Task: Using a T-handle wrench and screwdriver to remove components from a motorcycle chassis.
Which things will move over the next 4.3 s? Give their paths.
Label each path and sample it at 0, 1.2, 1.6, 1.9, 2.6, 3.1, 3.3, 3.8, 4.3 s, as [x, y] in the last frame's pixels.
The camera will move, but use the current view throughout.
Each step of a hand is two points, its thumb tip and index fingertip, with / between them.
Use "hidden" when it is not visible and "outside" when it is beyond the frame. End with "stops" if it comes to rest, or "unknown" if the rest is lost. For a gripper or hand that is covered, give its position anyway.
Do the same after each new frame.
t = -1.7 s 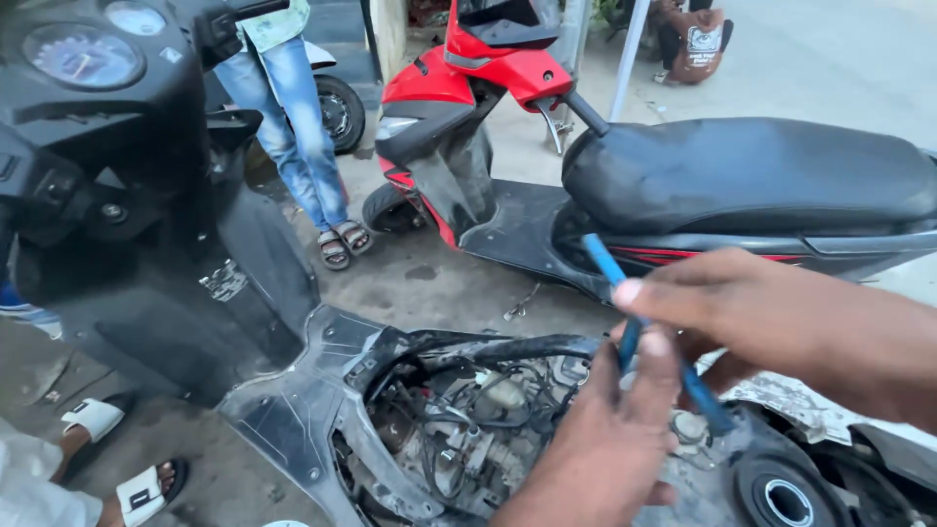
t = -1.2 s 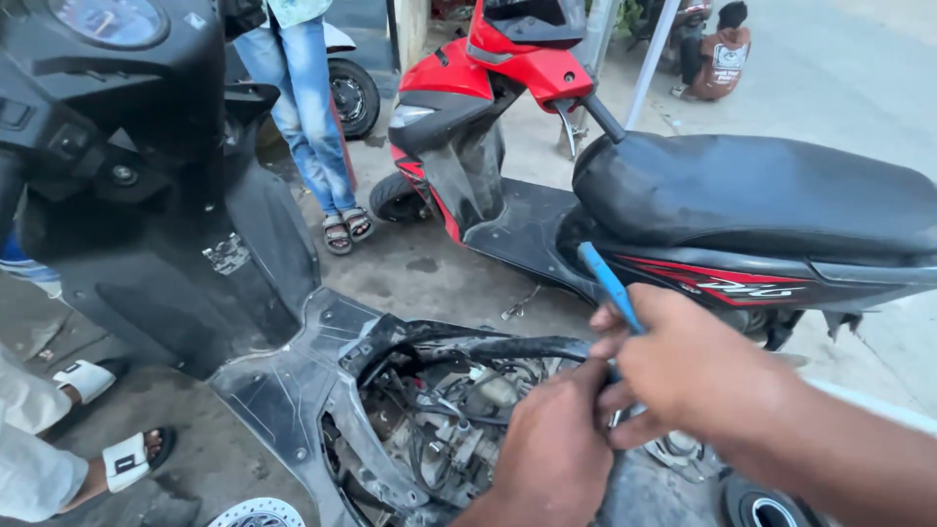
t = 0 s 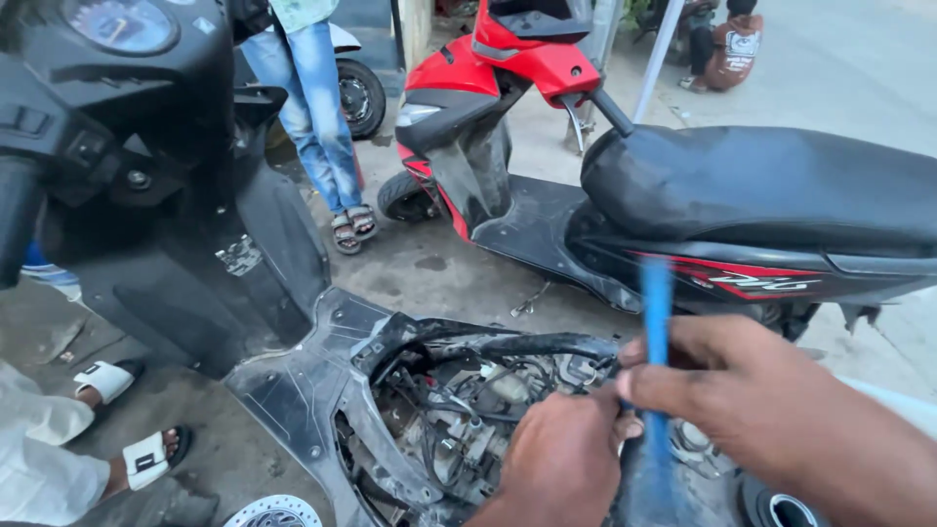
blue T-handle wrench: [656, 359] [663, 353] [678, 322] [690, 327] [620, 313] [623, 311] [609, 322] [627, 309] [649, 311]
left hand: [622, 423]/[619, 418] [632, 403]/[650, 372] [645, 392]/[666, 341] [619, 394]/[646, 363] [612, 347]/[633, 330] [636, 381]/[633, 360] [630, 372]/[619, 355] [619, 384]/[601, 336] [608, 389]/[609, 359]
right hand: [640, 390]/[638, 369] [614, 416]/[562, 369] [620, 377]/[637, 325] [669, 312]/[682, 312] [601, 370]/[557, 313] [570, 414]/[583, 334] [612, 301]/[639, 279] [630, 330]/[585, 305] [658, 280]/[641, 251]

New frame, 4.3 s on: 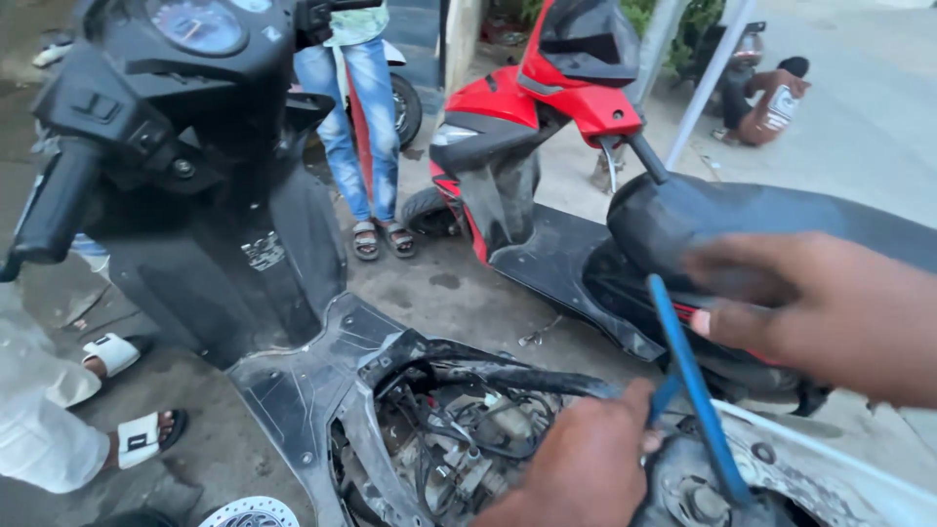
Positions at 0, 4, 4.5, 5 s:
blue T-handle wrench: [685, 372] [677, 390] [675, 432] [710, 427]
left hand: [630, 445]/[634, 413] [605, 426]/[600, 423] unknown
right hand: [707, 346]/[689, 310] [664, 415]/[645, 361] [679, 435]/[688, 409] [728, 423]/[692, 381]

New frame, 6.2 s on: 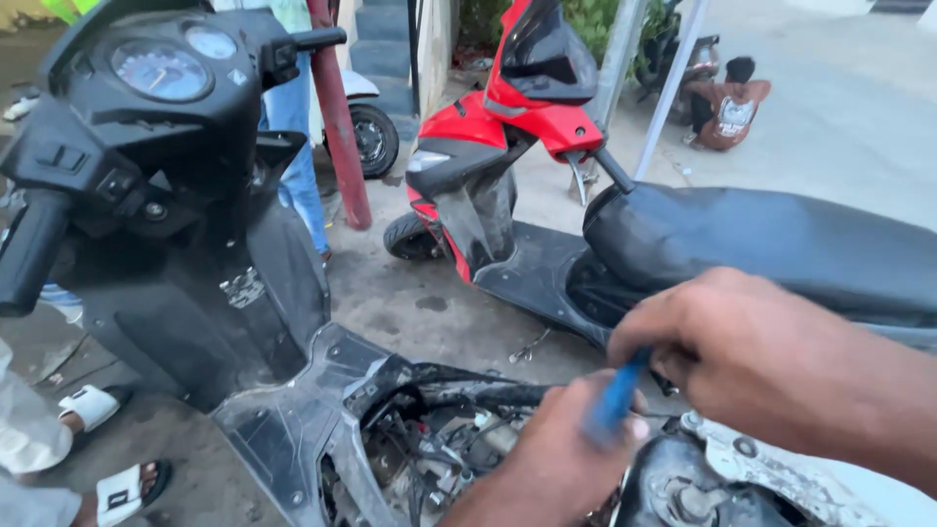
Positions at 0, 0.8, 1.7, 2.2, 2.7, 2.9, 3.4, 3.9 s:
blue T-handle wrench: [624, 386] [649, 367] [650, 378] [649, 399] [670, 368] [673, 385] [659, 356] [667, 388]
left hand: [637, 429]/[635, 401] [660, 434]/[652, 416] [665, 431]/[663, 418] [670, 426]/[663, 404] [661, 419]/[644, 416] [669, 429]/[656, 413] [658, 418]/[638, 414] [658, 444]/[634, 439]
right hand: [675, 381]/[642, 371] [626, 321]/[637, 291] [677, 452]/[650, 437] [587, 353]/[622, 384] [713, 378]/[617, 340] [692, 400]/[671, 358] [693, 343]/[618, 318] [697, 430]/[698, 389]

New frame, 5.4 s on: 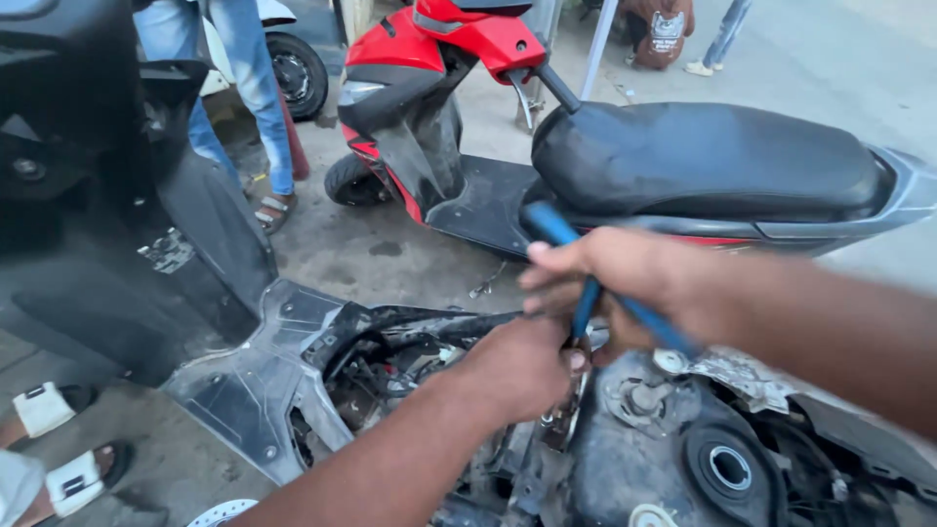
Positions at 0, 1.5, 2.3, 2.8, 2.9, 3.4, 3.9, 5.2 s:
blue T-handle wrench: [594, 284] [557, 295] [536, 269] [604, 328] [611, 326] [604, 264] [560, 260] [618, 300]
left hand: [583, 357]/[575, 348] [564, 357]/[556, 353] [550, 353]/[540, 351] [559, 357]/[583, 347] [562, 355]/[587, 349] [576, 337]/[576, 329] [559, 332]/[549, 319] [569, 333]/[572, 304]
right hand: [538, 257]/[539, 280] [589, 280]/[566, 212] [565, 246]/[612, 300] [592, 342]/[583, 322] [554, 324]/[604, 297] [647, 212]/[585, 221] [553, 223]/[574, 241] [563, 331]/[582, 314]

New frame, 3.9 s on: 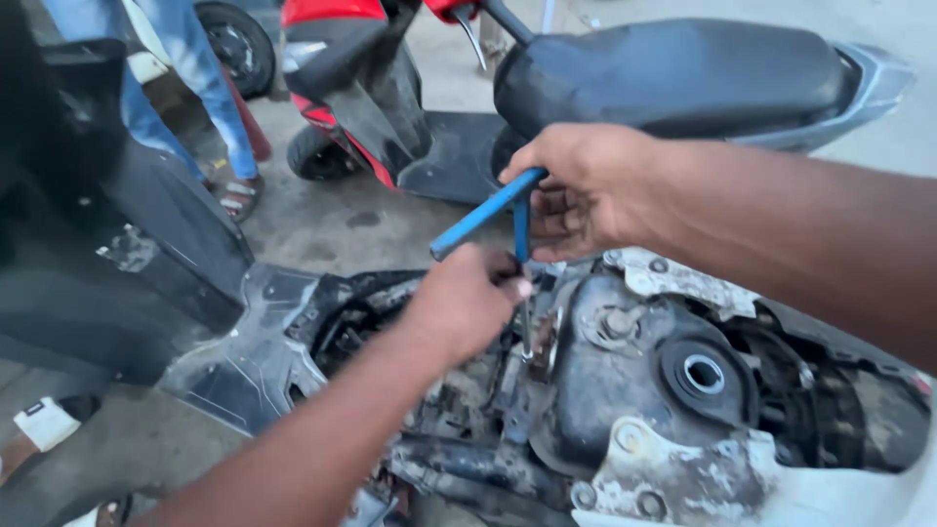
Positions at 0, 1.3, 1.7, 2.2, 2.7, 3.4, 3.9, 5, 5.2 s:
blue T-handle wrench: [520, 208] [580, 241] [581, 243] [578, 262] [500, 238] [528, 267] [573, 244] [635, 208] [665, 173]
left hand: [526, 280]/[517, 269] [539, 282]/[542, 254] [576, 300]/[576, 270] [575, 305]/[568, 287] [560, 306]/[540, 292] [536, 316]/[536, 300] [556, 327]/[559, 316] [551, 379]/[539, 373] [546, 377]/[533, 368]
right hand: [509, 171]/[531, 186] [521, 274]/[537, 254] [502, 291]/[541, 268] [621, 211]/[588, 223] [471, 296]/[481, 283] [558, 295]/[547, 266] [542, 286]/[541, 266] [610, 258]/[611, 243] [633, 211]/[635, 200]

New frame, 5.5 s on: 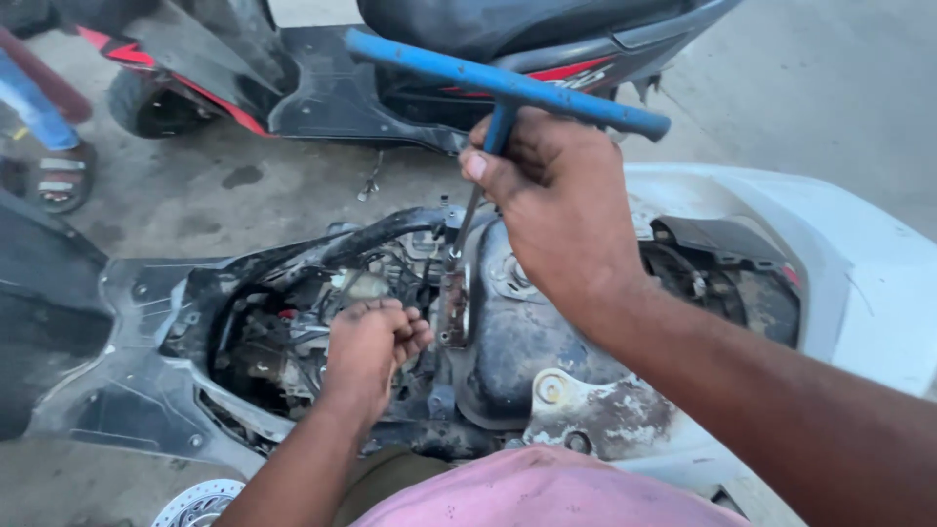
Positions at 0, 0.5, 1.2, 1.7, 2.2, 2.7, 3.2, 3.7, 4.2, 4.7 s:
blue T-handle wrench: [502, 117] [489, 169] [421, 144] [423, 115] [437, 129] [468, 144] [428, 146] [383, 143] [415, 123] [396, 164]
left hand: [409, 318]/[408, 313] [338, 145]/[372, 178] [411, 75]/[413, 74] [391, 87]/[395, 49] [372, 115]/[366, 103] [427, 140]/[430, 185] [491, 208]/[484, 209] [472, 153]/[460, 140] [367, 49]/[352, 65] [295, 127]/[292, 231]
right hand: [471, 166]/[475, 156] [462, 210]/[468, 199] [461, 147]/[449, 161] [405, 140]/[458, 114] [412, 140]/[462, 118] [468, 158]/[465, 126] [363, 82]/[361, 45] [359, 72]/[325, 78] [439, 197]/[424, 196] [412, 151]/[352, 101]

